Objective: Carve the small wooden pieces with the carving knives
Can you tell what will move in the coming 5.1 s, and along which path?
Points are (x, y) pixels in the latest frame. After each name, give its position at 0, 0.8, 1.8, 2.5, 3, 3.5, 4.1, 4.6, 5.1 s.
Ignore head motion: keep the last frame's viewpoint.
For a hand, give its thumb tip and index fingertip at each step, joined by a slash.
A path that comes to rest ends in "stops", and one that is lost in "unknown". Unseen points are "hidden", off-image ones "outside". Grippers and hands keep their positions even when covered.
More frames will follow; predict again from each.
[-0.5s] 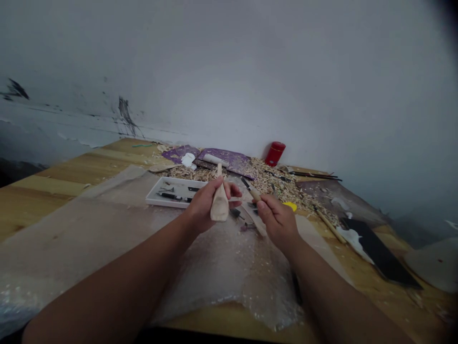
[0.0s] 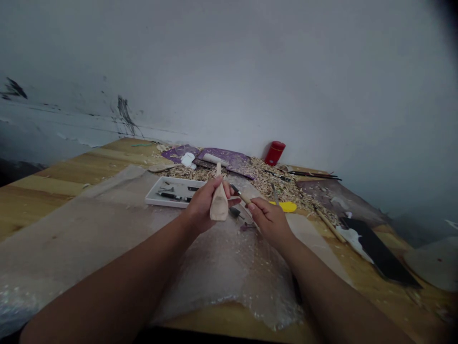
carved wooden spoon: (219, 198) (214, 192) (213, 191) (209, 191) (207, 189) (207, 189) (207, 190) (207, 189) (213, 193)
wooden-handled carving knife: (243, 197) (251, 192) (243, 197) (251, 191) (245, 195) (244, 196) (240, 203) (252, 198) (271, 187)
left hand: (222, 176)/(227, 195) (216, 172)/(221, 189) (214, 171)/(220, 188) (212, 171)/(216, 190) (209, 168)/(213, 187) (210, 169)/(212, 188) (210, 169)/(212, 188) (210, 169)/(213, 189) (217, 174)/(219, 193)
right hand: (249, 205)/(248, 214) (256, 201)/(252, 206) (250, 205)/(247, 211) (254, 201)/(250, 209) (250, 206)/(251, 213) (249, 206)/(251, 214) (245, 211)/(245, 220) (255, 208)/(251, 209) (261, 200)/(263, 193)

